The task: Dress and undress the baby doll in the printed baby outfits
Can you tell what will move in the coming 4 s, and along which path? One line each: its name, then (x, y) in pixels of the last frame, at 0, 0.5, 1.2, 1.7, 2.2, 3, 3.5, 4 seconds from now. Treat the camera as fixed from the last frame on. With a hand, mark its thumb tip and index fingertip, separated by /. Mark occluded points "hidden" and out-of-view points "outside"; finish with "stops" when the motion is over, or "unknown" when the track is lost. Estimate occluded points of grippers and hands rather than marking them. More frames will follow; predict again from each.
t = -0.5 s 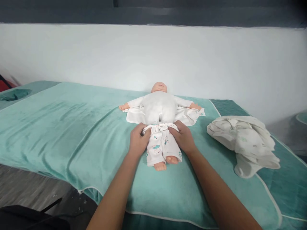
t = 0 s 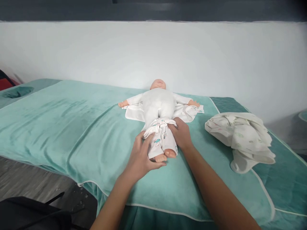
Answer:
printed baby pants: (161, 137) (162, 140) (158, 156) (161, 176) (151, 164) (163, 173) (147, 179) (135, 145)
left hand: (163, 165)/(154, 135) (164, 157)/(151, 127) (147, 170)/(148, 149) unknown
right hand: (169, 123)/(173, 128) (170, 147)/(173, 148) (167, 164)/(167, 164) unknown

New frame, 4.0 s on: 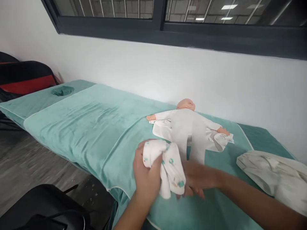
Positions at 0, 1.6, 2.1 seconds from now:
printed baby pants: (166, 165) (167, 148) (167, 148)
baby doll: (188, 129) (160, 122) (132, 112)
left hand: (157, 151)/(153, 143) (155, 112)/(154, 117) (128, 109)/(130, 114)
right hand: (168, 182)/(178, 184) (169, 97)/(173, 98) (142, 97)/(145, 96)

